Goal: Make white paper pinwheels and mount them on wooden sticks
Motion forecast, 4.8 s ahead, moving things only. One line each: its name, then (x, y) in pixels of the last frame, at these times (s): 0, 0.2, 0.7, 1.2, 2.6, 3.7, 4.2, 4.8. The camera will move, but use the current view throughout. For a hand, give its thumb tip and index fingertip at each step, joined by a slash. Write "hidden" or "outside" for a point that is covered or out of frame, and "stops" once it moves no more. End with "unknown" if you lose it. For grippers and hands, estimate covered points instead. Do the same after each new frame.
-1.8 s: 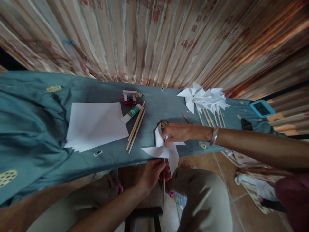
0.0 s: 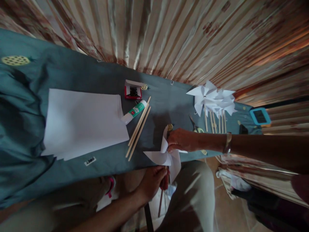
white paper pinwheel on a wooden stick: (168, 151) (168, 152) (166, 152) (170, 153) (188, 136) (184, 112) (195, 109) (201, 115)
left hand: (170, 168)/(169, 177) (170, 168)/(169, 177) (171, 169)/(169, 178) (179, 175)/(174, 176) (196, 158)/(185, 156) (195, 139)/(187, 133) (190, 142)/(188, 139) (184, 140)/(183, 137)
right hand: (167, 152)/(168, 153) (167, 151)/(168, 153) (167, 151)/(167, 151) (170, 153)/(169, 149) (217, 130)/(216, 116) (174, 150)/(171, 152) (203, 146)/(193, 133) (218, 148)/(199, 141)

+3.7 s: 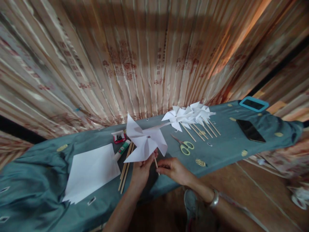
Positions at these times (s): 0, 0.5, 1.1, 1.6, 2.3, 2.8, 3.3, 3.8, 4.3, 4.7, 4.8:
white paper pinwheel on a wooden stick: (148, 138) (153, 133) (157, 135) (153, 137) (154, 139) (153, 137) (158, 137) (156, 135) stops
left hand: (157, 154)/(156, 151) (159, 158)/(160, 156) (158, 158)/(160, 157) (156, 160)/(158, 158) (155, 161)/(159, 159) (155, 160)/(157, 159) (155, 162)/(158, 161) (155, 161)/(157, 157) (159, 162)/(160, 159) stops
right hand: (155, 170)/(157, 174) (166, 157)/(162, 150) (164, 154)/(160, 154) (164, 154)/(156, 163) (159, 158)/(154, 173) (190, 147)/(184, 149) (184, 145)/(181, 127) (186, 141)/(183, 124) (164, 155)/(167, 156) stops

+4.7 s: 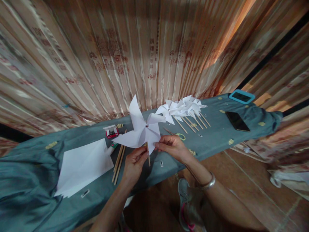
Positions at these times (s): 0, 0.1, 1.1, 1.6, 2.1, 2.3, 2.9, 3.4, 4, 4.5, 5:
white paper pinwheel on a wooden stick: (146, 127) (146, 127) (149, 127) (145, 127) (160, 137) (159, 140) (162, 140) (162, 137) stops
left hand: (150, 153)/(153, 150) (150, 153)/(153, 151) (148, 153)/(150, 155) (146, 152)/(149, 153) (151, 158)/(156, 155) (151, 159)/(155, 156) (154, 161)/(158, 160) (155, 162)/(161, 162) (155, 163)/(160, 163) (156, 163)/(161, 164) (158, 163)/(161, 167)
right hand: (153, 148)/(157, 149) (153, 147)/(157, 149) (147, 150)/(147, 153) (166, 145)/(168, 148) (166, 140)/(169, 113) (166, 141)/(166, 116) (167, 139)/(167, 116) (166, 136)/(167, 117) (165, 136)/(166, 118) (167, 134)/(168, 119) (167, 134)/(169, 120)

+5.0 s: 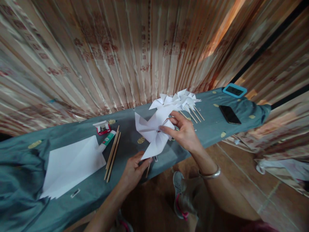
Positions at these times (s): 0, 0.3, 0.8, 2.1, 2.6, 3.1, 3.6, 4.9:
white paper pinwheel on a wooden stick: (157, 131) (153, 129) (151, 130) (146, 127) (126, 134) (141, 131) (140, 128) (129, 115)
left hand: (152, 159)/(154, 162) (148, 156)/(152, 155) (145, 154)/(148, 150) (143, 153)/(146, 151) (137, 153)/(144, 151) (147, 158)/(150, 154) (146, 156)/(150, 155) (143, 140)/(144, 136)
right hand: (160, 129)/(162, 114) (164, 127)/(165, 114) (159, 129)/(159, 121) (156, 128)/(154, 123) (142, 142)/(139, 146) (161, 123)/(159, 113) (153, 132)/(151, 128) (145, 148)/(148, 150)

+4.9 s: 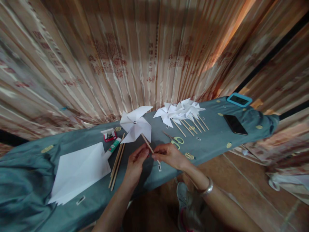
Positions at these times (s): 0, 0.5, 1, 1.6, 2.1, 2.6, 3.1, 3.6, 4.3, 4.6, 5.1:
white paper pinwheel on a wooden stick: (135, 124) (157, 111) (163, 113) (163, 114) stops
left hand: (149, 149)/(149, 144) (154, 151)/(152, 147) (154, 153)/(152, 148) (153, 153)/(152, 148) (153, 154)/(152, 150) (143, 159)/(145, 153) (106, 163)/(109, 163) (97, 179)/(98, 169) (96, 180)/(98, 173) (94, 178)/(97, 172) (84, 175)/(87, 174)
right hand: (150, 157)/(153, 159) (170, 136)/(171, 141) (176, 133)/(175, 135) (176, 132)/(176, 134) (176, 132)/(178, 134) (171, 132)/(170, 132) (137, 159)/(136, 161) (129, 163)/(129, 165) stops

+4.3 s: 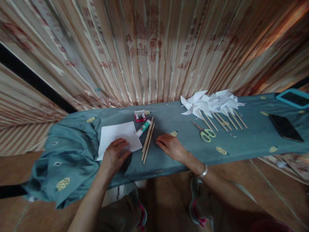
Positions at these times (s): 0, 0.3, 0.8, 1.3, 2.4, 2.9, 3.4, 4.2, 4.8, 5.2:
square white paper sheet: (119, 139) (119, 139) (118, 137) (109, 126) (191, 130) (183, 135) (186, 140) (181, 139) (179, 139) (179, 139)
left hand: (129, 151)/(130, 145) (128, 149)/(129, 145) (122, 144)/(123, 144) (105, 131)/(103, 132) (176, 138)/(170, 142) (180, 144)/(179, 148) (173, 152)/(174, 142) (185, 163)/(190, 151) (184, 167)/(184, 151) (184, 166)/(183, 150)
right hand: (157, 143)/(156, 144) (157, 143)/(156, 144) (157, 143)/(156, 144) (156, 143)/(155, 144) (199, 124)/(193, 124) (182, 154)/(177, 138) (193, 150)/(186, 149) (188, 138)/(184, 134) (186, 138)/(180, 135) (186, 138)/(180, 135)

